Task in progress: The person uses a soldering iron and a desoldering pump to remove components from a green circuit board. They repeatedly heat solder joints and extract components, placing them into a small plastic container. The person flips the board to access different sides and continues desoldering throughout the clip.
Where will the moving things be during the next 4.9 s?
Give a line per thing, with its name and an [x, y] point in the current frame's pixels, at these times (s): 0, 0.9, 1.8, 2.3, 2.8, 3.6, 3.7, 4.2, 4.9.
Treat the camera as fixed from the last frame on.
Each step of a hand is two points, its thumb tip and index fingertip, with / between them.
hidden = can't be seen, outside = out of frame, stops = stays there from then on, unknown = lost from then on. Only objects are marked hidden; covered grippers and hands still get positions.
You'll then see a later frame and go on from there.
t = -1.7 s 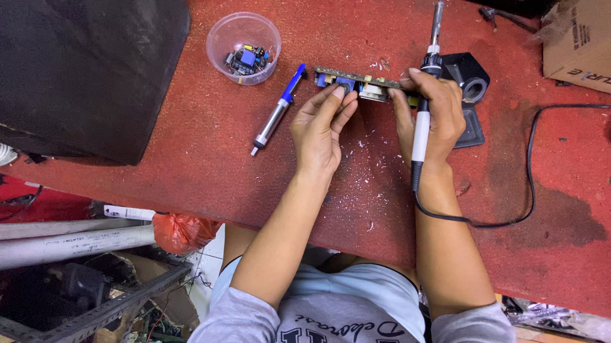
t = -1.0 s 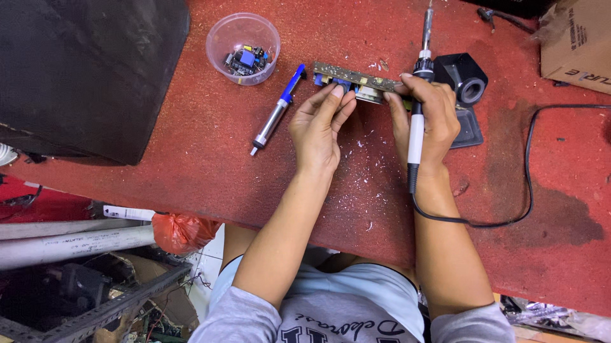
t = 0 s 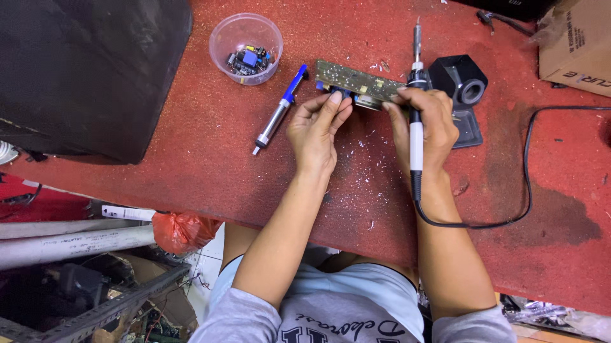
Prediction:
green circuit board: [368, 86] [367, 107] [373, 111] [377, 111] [381, 111] [380, 113] [379, 115] [373, 120] [371, 120]
white and black soldering iron: [416, 112] [387, 158] [404, 155] [411, 154] [413, 156] [409, 157] [406, 156] [389, 161] [387, 162]
left hand: [337, 96]/[331, 97] [319, 126]/[315, 130] [337, 155]/[312, 121] [338, 147]/[332, 131] [341, 144]/[337, 131] [341, 143]/[333, 120] [342, 148]/[333, 125] [330, 163]/[325, 127] [332, 168]/[322, 149]
right hand: [387, 102]/[401, 94] [369, 148]/[371, 146] [382, 145]/[386, 144] [387, 146]/[395, 143] [387, 147]/[395, 145] [383, 151]/[390, 147] [382, 152]/[388, 145] [371, 163]/[374, 150] [365, 164]/[369, 149]

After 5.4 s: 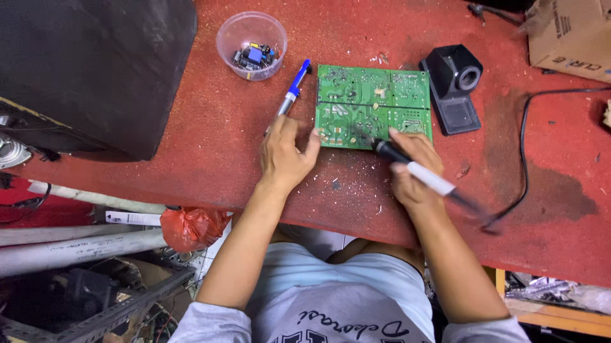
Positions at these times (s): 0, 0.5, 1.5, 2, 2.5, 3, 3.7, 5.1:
white and black soldering iron: [409, 165] [421, 149] [417, 154] [391, 184] [372, 199] [369, 201] [372, 199] [375, 197]
left hand: [316, 136]/[305, 128] [333, 152]/[312, 140] stops
right hand: [397, 167]/[392, 134] [397, 135]/[401, 139] [392, 139]/[396, 141] [363, 177]/[373, 167] [355, 185]/[357, 180] [353, 185]/[354, 180] [357, 185]/[358, 178] [358, 187]/[360, 178]

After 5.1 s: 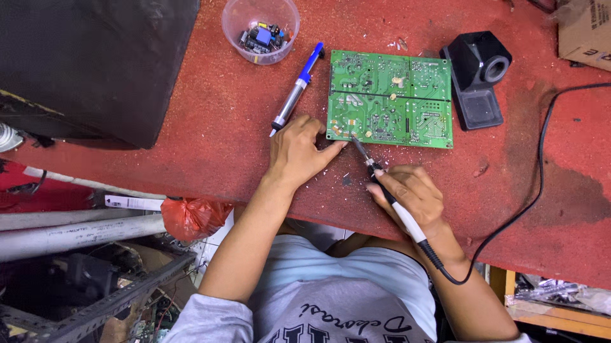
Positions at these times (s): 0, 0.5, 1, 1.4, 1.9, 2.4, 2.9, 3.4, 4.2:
white and black soldering iron: [390, 197] [388, 196] [386, 195] [388, 196] [386, 195] [404, 195] [417, 192] [412, 194] [428, 191]
blue and silver desoldering pump: [298, 89] [298, 89] [298, 89] [298, 89] [298, 89] [288, 78] [266, 93] [292, 119] [324, 137]
left hand: [341, 145]/[322, 134] [341, 144]/[322, 134] [341, 144]/[322, 134] [335, 143]/[323, 135] [289, 104]/[284, 112] [277, 104]/[272, 92] [287, 115]/[286, 95] [308, 111]/[300, 89] [327, 131]/[349, 104]
right hand: [372, 185]/[375, 175] [368, 183]/[372, 173] [368, 181]/[371, 172] [368, 183]/[372, 173] [367, 184]/[370, 173] [382, 181]/[388, 169] [395, 177]/[402, 164] [389, 181]/[396, 170] [405, 175]/[411, 164]

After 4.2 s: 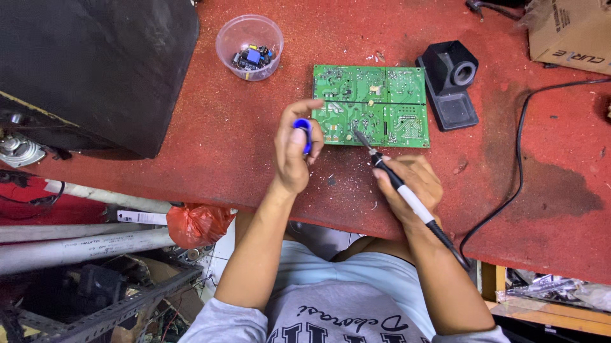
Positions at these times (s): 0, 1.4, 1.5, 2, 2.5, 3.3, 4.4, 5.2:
white and black soldering iron: [398, 183] [461, 102] [457, 104] [450, 104] [447, 100] [476, 91] [459, 74] [464, 74]
blue and silver desoldering pump: [302, 138] [294, 68] [300, 67] [305, 65] [308, 67] [308, 72] stops
left hand: [299, 131]/[321, 108] [309, 73]/[297, 73] [315, 74]/[303, 72] [318, 77]/[307, 68] [318, 79]/[309, 71] [315, 81]/[308, 76] stops
right hand: [377, 170]/[382, 159] [457, 82]/[446, 96] [448, 84]/[443, 97] [440, 88]/[434, 102] [438, 85]/[429, 100] [480, 71]/[459, 85] [454, 59]/[441, 66] [459, 60]/[443, 67]

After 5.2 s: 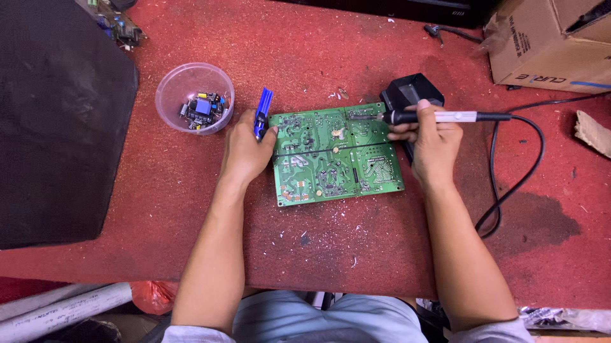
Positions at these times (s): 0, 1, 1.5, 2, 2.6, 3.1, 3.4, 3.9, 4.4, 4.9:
green circuit board: [335, 152] [335, 152] [334, 153] [335, 152] [335, 151] [336, 153] [335, 152] [337, 153] [316, 152] [318, 152]
white and black soldering iron: [430, 116] [430, 120] [434, 114] [435, 116] [437, 117] [441, 120] [440, 117] [443, 120] [423, 112] [429, 115]
blue and silver desoldering pump: [262, 117] [261, 118] [263, 119] [263, 119] [264, 119] [263, 118] [262, 119] [265, 120] [244, 119] [246, 120]
left hand: [273, 130]/[265, 125] [272, 129]/[264, 128] [272, 129]/[264, 128] [273, 131]/[265, 129] [273, 132]/[266, 128] [273, 130]/[265, 129] [274, 131]/[265, 129] [273, 133]/[268, 128] [257, 131]/[248, 128] [256, 130]/[249, 129]
right hand: [423, 103]/[407, 108] [422, 104]/[408, 112] [427, 100]/[415, 104] [428, 101]/[416, 105] [430, 101]/[416, 109] [438, 103]/[422, 115] [435, 100]/[421, 109] [440, 102]/[424, 114] [419, 99]/[407, 103] [425, 100]/[410, 105]

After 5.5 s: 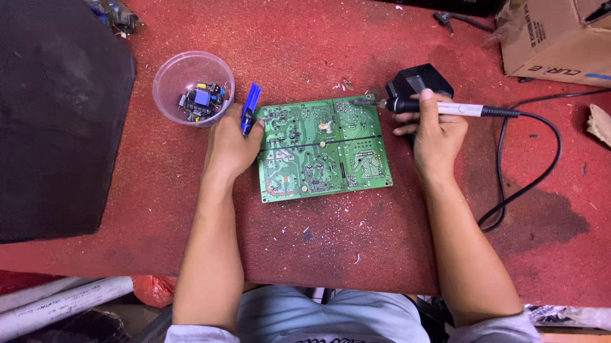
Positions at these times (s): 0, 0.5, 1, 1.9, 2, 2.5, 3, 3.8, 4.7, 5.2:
white and black soldering iron: [433, 108] [441, 109] [439, 106] [448, 111] [445, 108] [441, 107] [443, 107] [442, 106] [447, 106] [451, 106]
right hand: [427, 92]/[415, 98] [437, 93]/[421, 103] [436, 90]/[422, 98] [447, 93]/[427, 106] [443, 91]/[423, 100] [436, 90]/[419, 98] [439, 91]/[422, 98] [437, 90]/[422, 97] [441, 90]/[426, 98] [448, 88]/[430, 97]

